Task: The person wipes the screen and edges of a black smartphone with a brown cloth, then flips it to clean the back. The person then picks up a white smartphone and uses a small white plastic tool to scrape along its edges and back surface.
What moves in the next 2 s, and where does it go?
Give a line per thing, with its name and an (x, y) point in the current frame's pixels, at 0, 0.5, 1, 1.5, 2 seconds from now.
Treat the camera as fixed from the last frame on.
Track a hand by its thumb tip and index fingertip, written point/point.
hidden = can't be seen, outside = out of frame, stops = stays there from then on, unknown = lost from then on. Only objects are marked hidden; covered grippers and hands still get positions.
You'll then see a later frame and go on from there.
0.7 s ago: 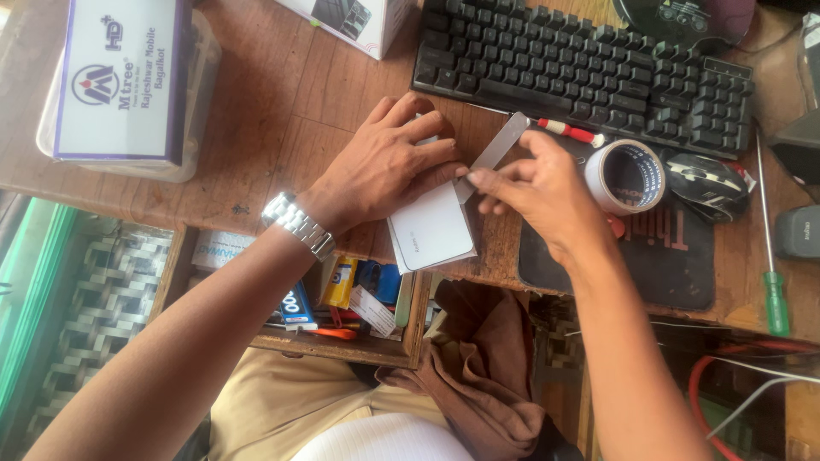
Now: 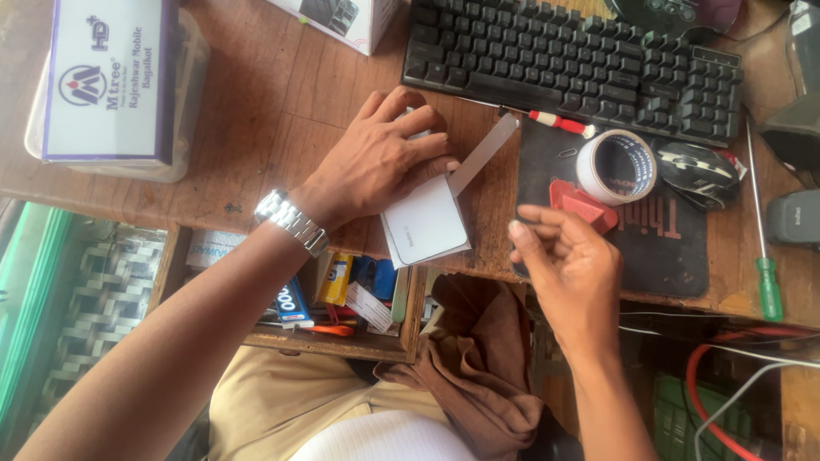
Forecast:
left hand: (452, 169)/(437, 154) (455, 166)/(437, 152) (457, 159)/(439, 148) (457, 148)/(439, 139) outside
right hand: (512, 230)/(518, 211) (391, 334)/(392, 324) (326, 322)/(321, 311) (382, 383)/(386, 342) (384, 363)/(403, 343)

